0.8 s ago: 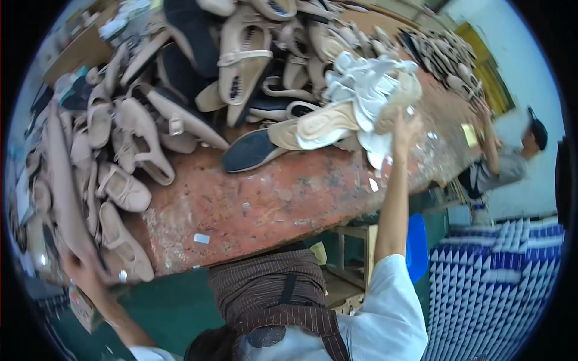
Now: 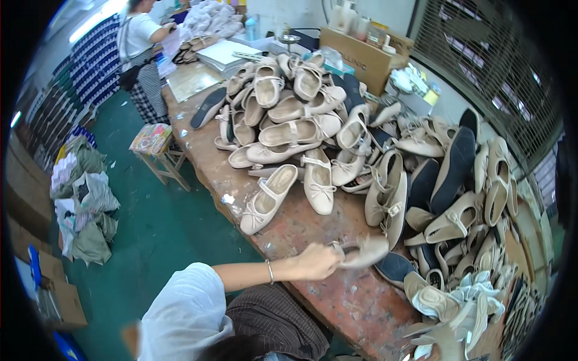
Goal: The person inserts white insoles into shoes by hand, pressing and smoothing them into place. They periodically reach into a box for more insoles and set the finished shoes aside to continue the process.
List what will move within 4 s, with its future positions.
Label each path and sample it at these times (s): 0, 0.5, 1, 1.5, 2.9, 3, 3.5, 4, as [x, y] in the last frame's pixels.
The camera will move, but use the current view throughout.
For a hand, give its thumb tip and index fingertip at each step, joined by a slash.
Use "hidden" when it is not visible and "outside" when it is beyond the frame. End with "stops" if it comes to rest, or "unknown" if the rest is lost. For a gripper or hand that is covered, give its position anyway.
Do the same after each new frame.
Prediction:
beige ballet flat with strap and bow: [361, 253] [336, 265] [336, 265] [321, 281] [316, 281] [317, 282] [340, 271] [340, 271]
white insole with beige top: [449, 336] [420, 320] outside [377, 303] [316, 281] [317, 281] [328, 289] [336, 275]
white insole with beige top: hidden [406, 290] [394, 303] stops
left hand: [337, 267]/[337, 260] [394, 316]/[395, 302] [387, 314]/[380, 310] [302, 284]/[308, 283] [291, 252]/[292, 250] [291, 253]/[290, 252] [306, 317]/[315, 304] [307, 313]/[316, 301]
right hand: [454, 335]/[451, 323] [427, 322]/[430, 309] outside/[464, 354] [375, 316]/[389, 300] [306, 289]/[306, 276] [312, 290]/[315, 279] [328, 294]/[336, 287] [334, 279]/[347, 265]

